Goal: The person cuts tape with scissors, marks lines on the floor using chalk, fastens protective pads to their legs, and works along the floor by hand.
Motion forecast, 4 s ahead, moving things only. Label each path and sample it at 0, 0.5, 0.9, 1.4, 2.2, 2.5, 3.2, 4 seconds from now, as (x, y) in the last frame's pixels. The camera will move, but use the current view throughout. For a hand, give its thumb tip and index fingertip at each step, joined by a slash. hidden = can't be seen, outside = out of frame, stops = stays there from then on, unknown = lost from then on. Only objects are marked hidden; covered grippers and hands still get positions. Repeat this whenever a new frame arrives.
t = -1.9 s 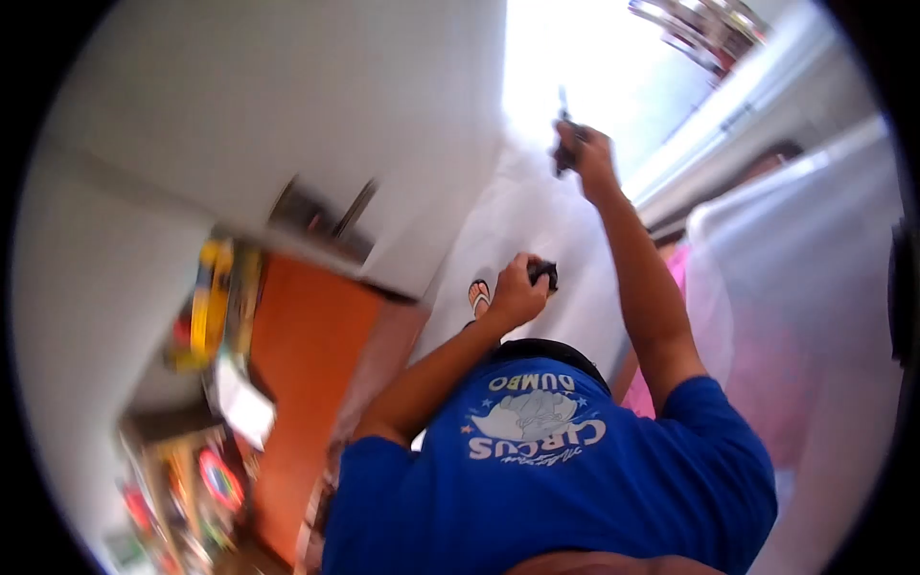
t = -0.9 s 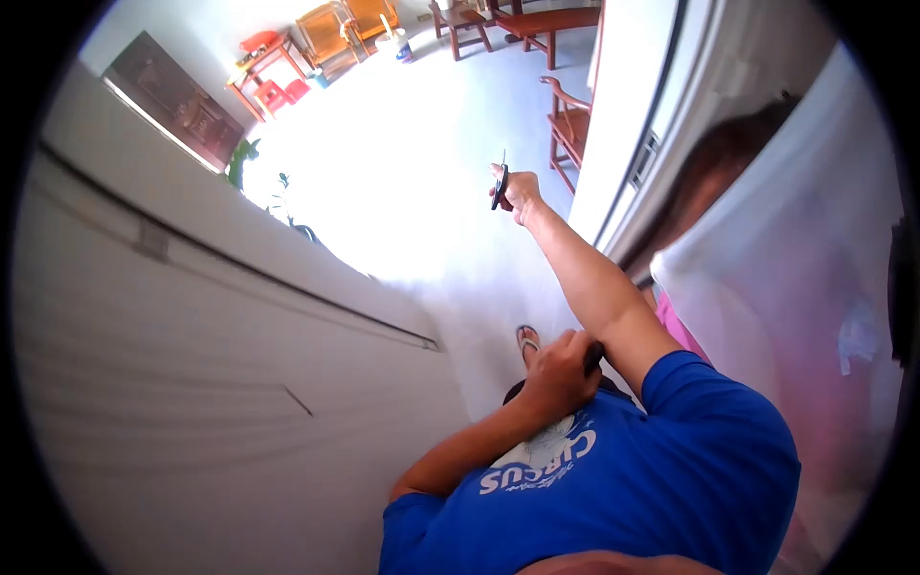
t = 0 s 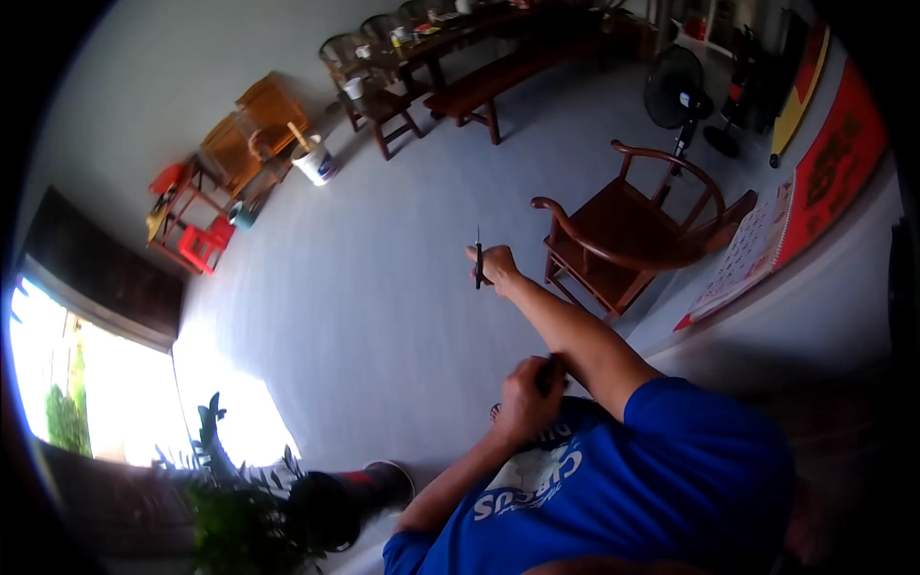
black and white scissors: (479, 260) (500, 155) (488, 96) (544, 126) (572, 69) (574, 50) (600, 26) (616, 5)
black and yellow chalk line reel: (549, 375) (522, 193) (496, 108) (447, 94) (520, 39) (526, 38) (577, 16) (583, 11)
left hand: (553, 378)/(543, 366) (530, 195)/(526, 187) (488, 109)/(493, 104) (441, 89)/(447, 91) (522, 37)/(523, 37) (528, 34)/(529, 36) (582, 15)/(583, 16) (588, 9)/(587, 11)
right hand: (464, 253)/(476, 267) (492, 147)/(498, 157) (482, 92)/(489, 100) (538, 122)/(543, 130) (566, 66)/(571, 73) (569, 48)/(573, 54) (596, 24)/(599, 29) (613, 3)/(615, 7)

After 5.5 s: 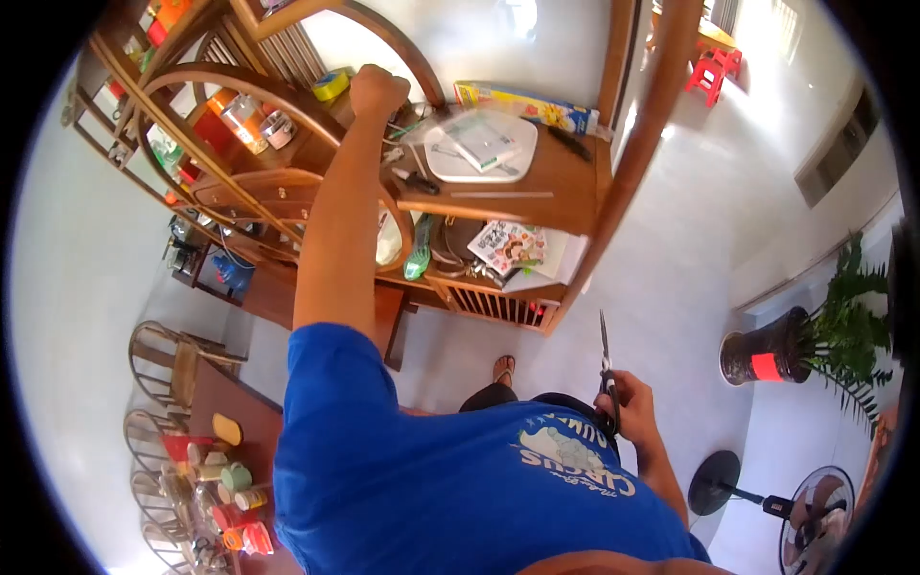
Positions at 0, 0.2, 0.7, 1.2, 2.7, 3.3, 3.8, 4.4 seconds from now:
black and white scissors: (608, 378) (593, 338) (594, 291) (584, 263) (532, 174) (511, 179) (530, 199) (524, 202)
black and yellow chalk line reel: hidden hidden hidden (409, 65) (451, 190) (481, 220) (469, 213) (465, 210)
yellowish roll of packing tape: (331, 85) (331, 85) (323, 89) (379, 42) (463, 136) (472, 160) (465, 159) (471, 153)
strip of clear tape: hidden hidden hidden hidden (471, 204) (510, 227) (397, 192) (399, 225)
left hand: (398, 85)/(385, 86) (384, 66)/(368, 66) (360, 70)/(344, 73) (386, 47)/(385, 53) (457, 163)/(451, 148) (484, 181)/(471, 178) (463, 175)/(465, 185) (471, 181)/(465, 180)
right hand: (595, 401)/(602, 379) (578, 355)/(588, 336) (578, 306)/(591, 291) (573, 285)/(581, 262) (556, 187)/(529, 190) (516, 214)/(499, 178) (555, 208)/(522, 216) (552, 204)/(521, 224)

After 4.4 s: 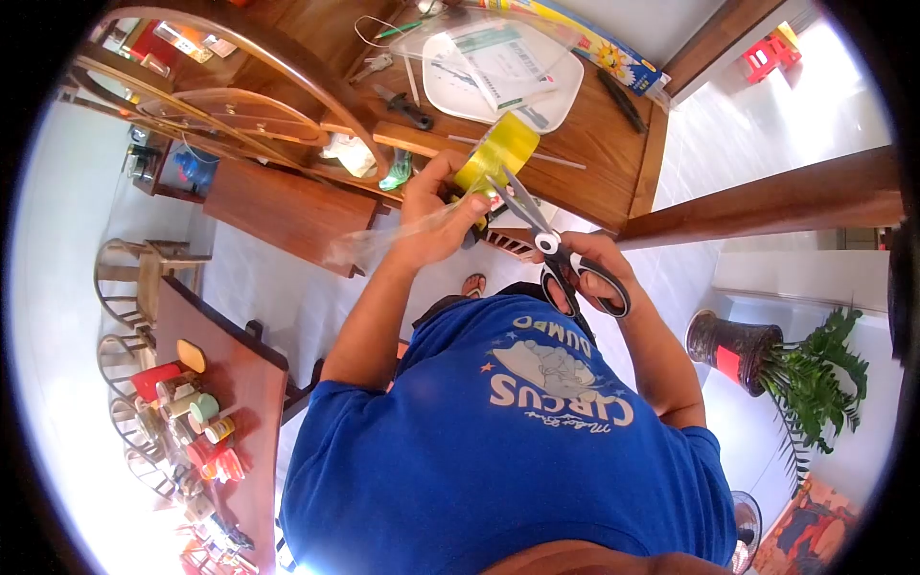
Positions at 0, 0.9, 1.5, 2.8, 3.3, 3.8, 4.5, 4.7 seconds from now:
black and white scissors: (551, 246) (557, 235) (579, 223) (591, 245) (600, 261) (604, 238) (516, 259) (488, 250)
black and yellow chalk line reel: (473, 227) (476, 208) (466, 203) hidden hidden hidden (499, 299) (479, 288)
yellowish roll of packing tape: (497, 154) (509, 133) (510, 123) outside outside stops
strip of clear tape: (385, 237) (383, 187) (387, 157) hidden hidden hidden (414, 236) (393, 231)
left hand: (488, 194)/(479, 178) (477, 154)/(459, 161) (476, 145)/(464, 169) outside outside outside (505, 231)/(511, 236) (476, 217)/(490, 230)
right hand: (586, 281)/(538, 260) (574, 277)/(551, 251) (601, 270)/(570, 242) (572, 276)/(587, 232) (584, 293)/(611, 241) (587, 269)/(617, 238) (522, 298)/(543, 280) (515, 299)/(518, 272)

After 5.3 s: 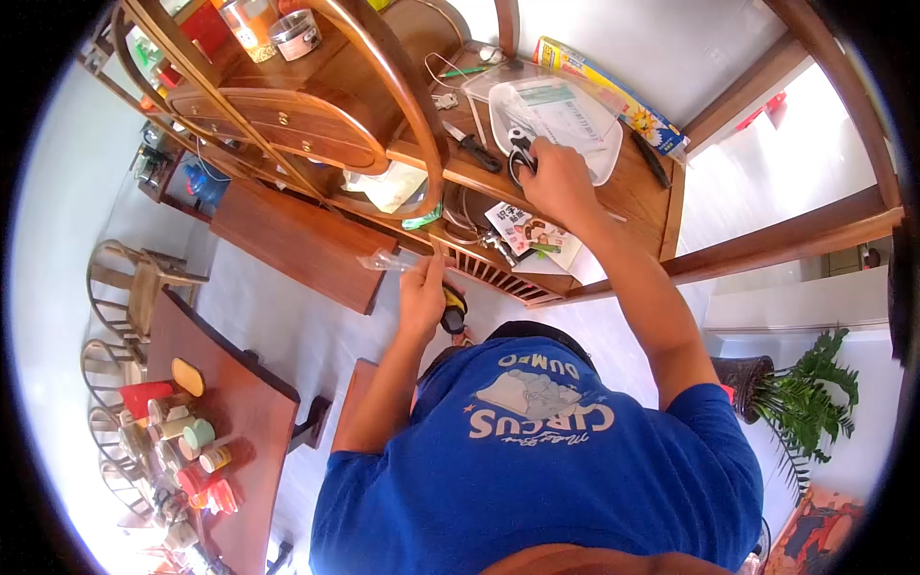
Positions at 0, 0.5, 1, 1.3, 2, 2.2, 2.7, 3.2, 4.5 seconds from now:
black and white scissors: (519, 147) (522, 131) (537, 139) (537, 139) (537, 139) hidden hidden hidden hidden
black and yellow chalk line reel: (453, 309) (440, 319) (466, 383) (485, 426) (520, 502) (488, 547) outside (495, 558) (491, 544)
strip of clear tape: (388, 262) (382, 274) (453, 294) (517, 336) (505, 440) (472, 489) (443, 569) (461, 543) (453, 542)
left hand: (440, 256)/(455, 265) (428, 276)/(435, 272) (506, 313)/(502, 307) (548, 361)/(538, 356) (496, 487)/(490, 472) (456, 541)/(454, 530) outside/(449, 561) (472, 551)/(474, 540) (459, 540)/(459, 533)
right hand: (527, 167)/(536, 158) (533, 143)/(539, 141) (489, 326)/(487, 299) (535, 350)/(538, 339) (513, 442)/(511, 439) (479, 484)/(478, 482) outside (479, 549)/(481, 545) (486, 547)/(480, 541)

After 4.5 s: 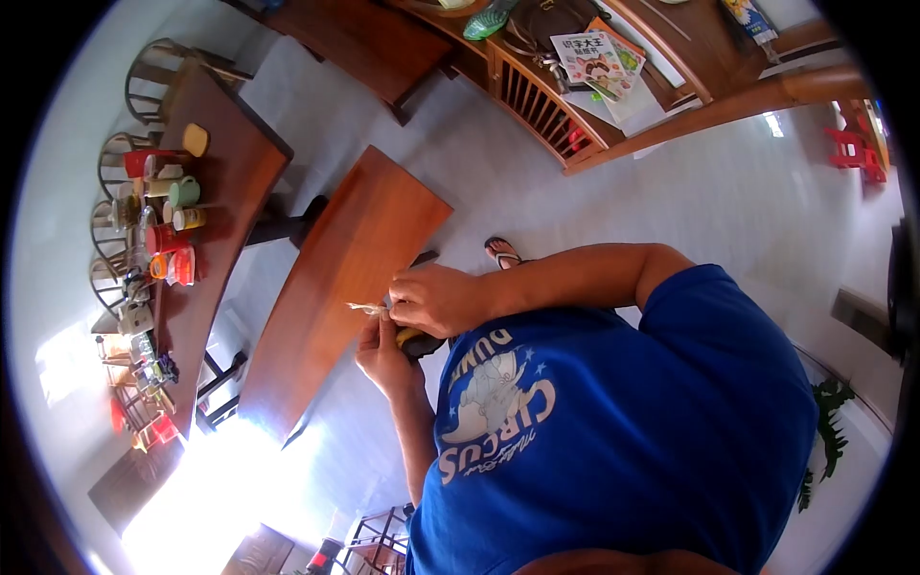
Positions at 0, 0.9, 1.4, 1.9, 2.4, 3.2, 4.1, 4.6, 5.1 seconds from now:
black and yellow chalk line reel: (417, 341) (374, 401) (343, 479) (317, 503) (280, 517) (274, 553) (251, 546) (253, 551) (255, 541)
strip of clear tape: (371, 309) (325, 378) (313, 474) (297, 503) (270, 517) hidden hidden hidden hidden
left hand: (381, 314)/(386, 308) (349, 388)/(351, 379) (319, 473)/(325, 465) (297, 500)/(307, 496) (270, 520)/(272, 510) (268, 549)/(267, 549) (252, 551)/(251, 547) (251, 553)/(249, 549) (254, 543)/(252, 540)
right hand: (406, 328)/(402, 317) (339, 386)/(339, 381) (311, 479)/(310, 481) (303, 509)/(297, 510) (268, 520)/(270, 516) (265, 549)/(272, 545) (251, 548)/(250, 548) (245, 551)/(245, 550) (230, 529)/(230, 529)

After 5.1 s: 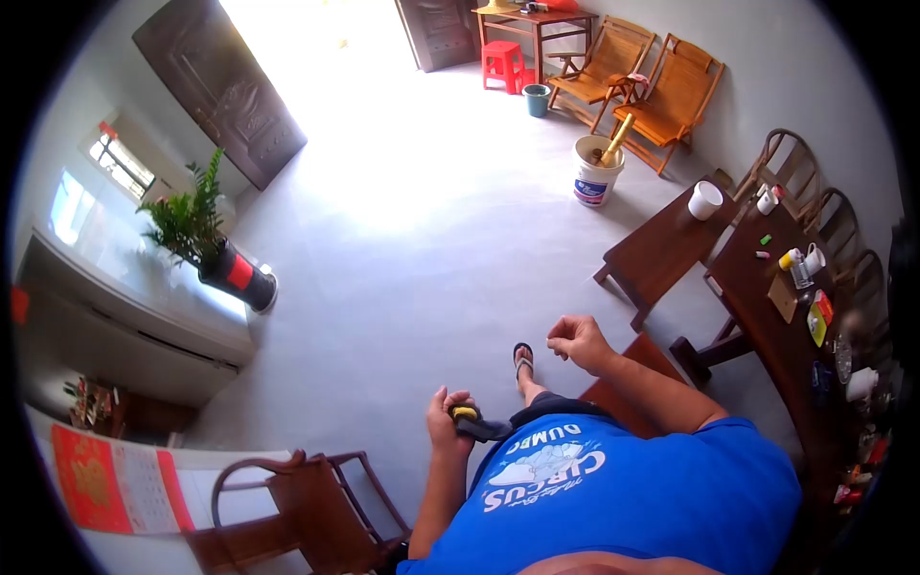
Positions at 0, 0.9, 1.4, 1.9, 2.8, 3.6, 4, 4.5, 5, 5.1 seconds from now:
black and yellow chalk line reel: (474, 423) (463, 175) (454, 104) (454, 77) (497, 33) (510, 24) (514, 23) (504, 33) stops
strip of clear tape: hidden hidden (508, 86) (521, 63) (503, 31) (513, 22) (523, 20) (533, 36) (534, 42) (535, 43)
left hand: (440, 388)/(464, 395) (457, 154)/(464, 161) (457, 91)/(460, 98) (454, 69)/(456, 73) (502, 29)/(501, 31) (512, 20)/(515, 24) (513, 20)/(514, 25) (501, 31)/(501, 34) (495, 35)/(496, 39) (495, 36)/(496, 39)
right hand: (549, 342)/(545, 340) (481, 129)/(489, 138) (503, 88)/(505, 86) (515, 65)/(519, 64) (501, 32)/(505, 31) (514, 22)/(514, 21) (525, 20)/(524, 20) (534, 35)/(533, 34) (533, 41)/(534, 41) (533, 42)/(535, 42)

